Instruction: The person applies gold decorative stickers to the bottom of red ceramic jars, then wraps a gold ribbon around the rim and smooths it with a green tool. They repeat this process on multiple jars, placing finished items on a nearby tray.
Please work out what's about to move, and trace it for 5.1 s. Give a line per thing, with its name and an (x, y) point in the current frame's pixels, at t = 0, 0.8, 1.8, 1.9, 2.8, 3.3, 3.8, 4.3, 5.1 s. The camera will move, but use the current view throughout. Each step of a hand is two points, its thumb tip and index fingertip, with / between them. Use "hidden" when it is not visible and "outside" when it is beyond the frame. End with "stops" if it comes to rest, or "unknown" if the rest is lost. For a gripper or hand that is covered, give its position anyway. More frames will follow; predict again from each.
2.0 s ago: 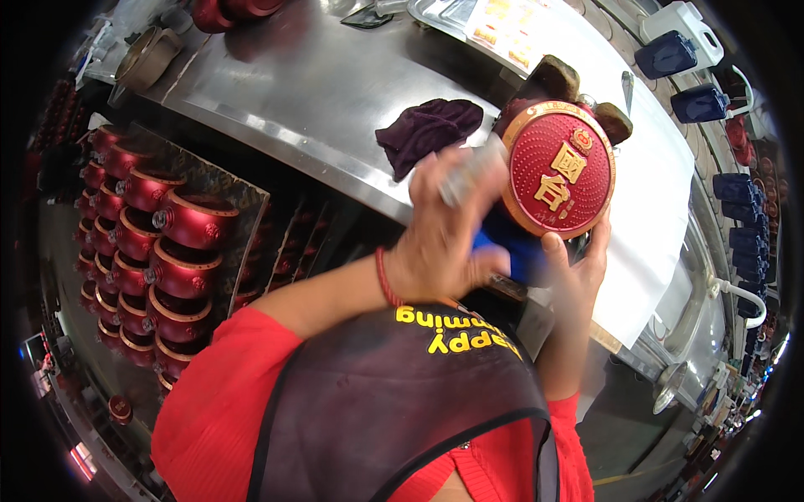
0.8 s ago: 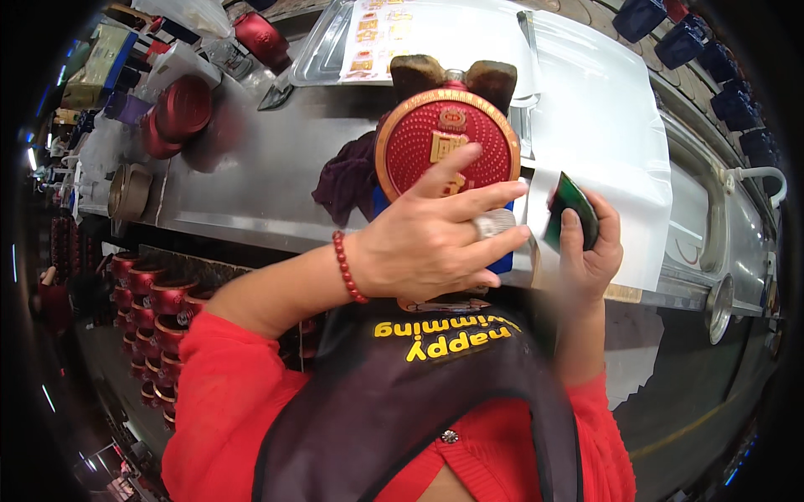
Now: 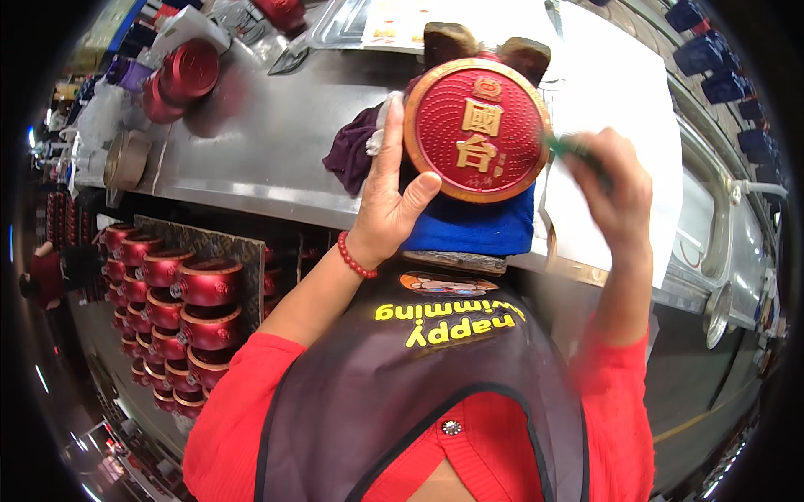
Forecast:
red jar with gold rim: (476, 129) (479, 130) (483, 128) (483, 128) (483, 128) (483, 128) (483, 128) (483, 128) (506, 147)
green scraper card: (578, 156) (498, 168) (565, 199) (562, 199) (587, 204) (575, 193) (579, 209) (536, 202) hidden
purple cloth: (353, 149) (353, 149) (367, 120) (379, 72) (563, 126) (496, 74) (513, 118) (426, 131) (350, 99)
left hand: (437, 178)/(395, 103) (434, 168)/(406, 100) (367, 128)/(361, 108) (379, 92)/(377, 69) (539, 159)/(549, 149) (486, 125)/(495, 110) (495, 170)/(488, 168) (426, 183)/(427, 162) (515, 78)/(489, 60)
right hand: (559, 157)/(557, 128) (483, 148)/(499, 132) (575, 196)/(577, 185) (567, 199)/(572, 180) (592, 204)/(595, 186) (575, 195)/(578, 174) (583, 207)/(587, 186) (531, 192)/(539, 178) (561, 195)/(567, 157)

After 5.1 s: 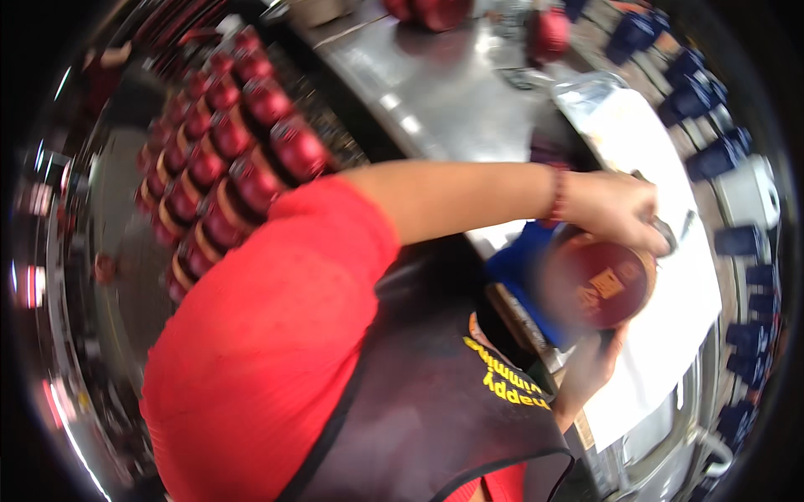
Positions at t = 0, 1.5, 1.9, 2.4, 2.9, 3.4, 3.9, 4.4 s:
red jar with gold rim: (601, 279) (160, 241) (159, 244) hidden hidden hidden hidden hidden
red jar with plain rim: (440, 8) (440, 8) (440, 8) (440, 8) outside (533, 55) (599, 252) (602, 261)
green scraper card: hidden (548, 220) (547, 246) (612, 318) (615, 363) (604, 322) (582, 325) (657, 195)
left hand: (649, 249)/(640, 221) (145, 224)/(144, 232) (147, 224)/(137, 230) outside (456, 7)/outside (531, 25)/(540, 2) (630, 221)/(617, 188) (603, 242)/(603, 204)
right hand: (597, 336)/(621, 316) (553, 218)/(548, 180) (554, 244)/(548, 206) (605, 337)/(618, 305) (624, 366)/(634, 339) (583, 320)/(626, 290) (561, 313)/(617, 299) (653, 209)/(632, 179)

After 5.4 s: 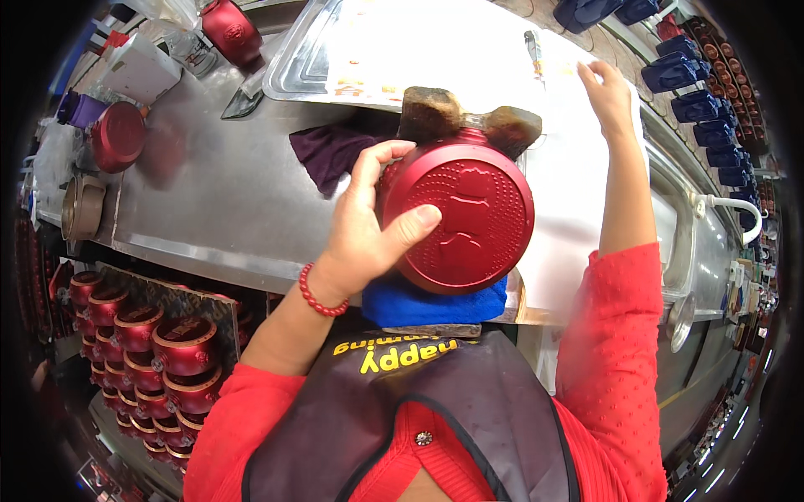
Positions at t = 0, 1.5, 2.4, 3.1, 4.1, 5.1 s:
green scraper card: hidden (509, 173) (507, 173) hidden (659, 231) (660, 239)
large white paper sheet: (584, 182) (584, 182) (584, 182) (584, 182) (576, 177) (568, 140)
left hand: (442, 213)/(414, 147) (452, 238)/(398, 147) (454, 243)/(398, 151) (453, 167)/(417, 126) (362, 199)/(351, 148) (328, 202)/(321, 166)
right hand: (578, 65)/(586, 67) (475, 166)/(492, 161) (472, 168)/(489, 158) (509, 192)/(505, 154) (676, 198)/(667, 190) (613, 183)/(602, 144)

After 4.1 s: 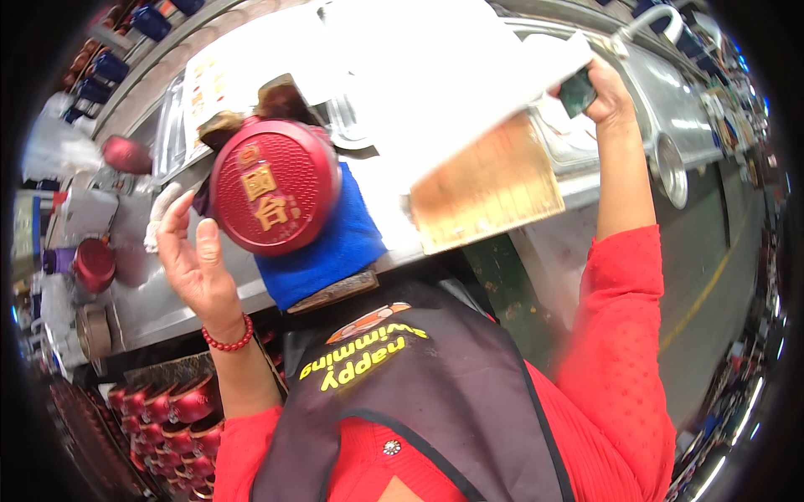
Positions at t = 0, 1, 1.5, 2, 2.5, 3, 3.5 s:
green scraper card: (577, 92) (588, 101) (593, 105) (623, 286) (556, 204) (343, 145) (333, 143)
large white paper sheet: (459, 94) (426, 67) (567, 60) (648, 260) hidden hidden hidden
left hand: (205, 222)/(186, 194) (203, 237)/(191, 216) (207, 205)/(204, 183) (178, 195)/(189, 174) (212, 188)/(223, 167) (283, 182)/(229, 155) (283, 185)/(227, 158)
right hand: (571, 47)/(554, 46) (494, 76)/(462, 48) (588, 60)/(584, 52) (642, 282)/(635, 275) (568, 213)/(547, 162) (336, 195)/(289, 157) (327, 194)/(281, 158)

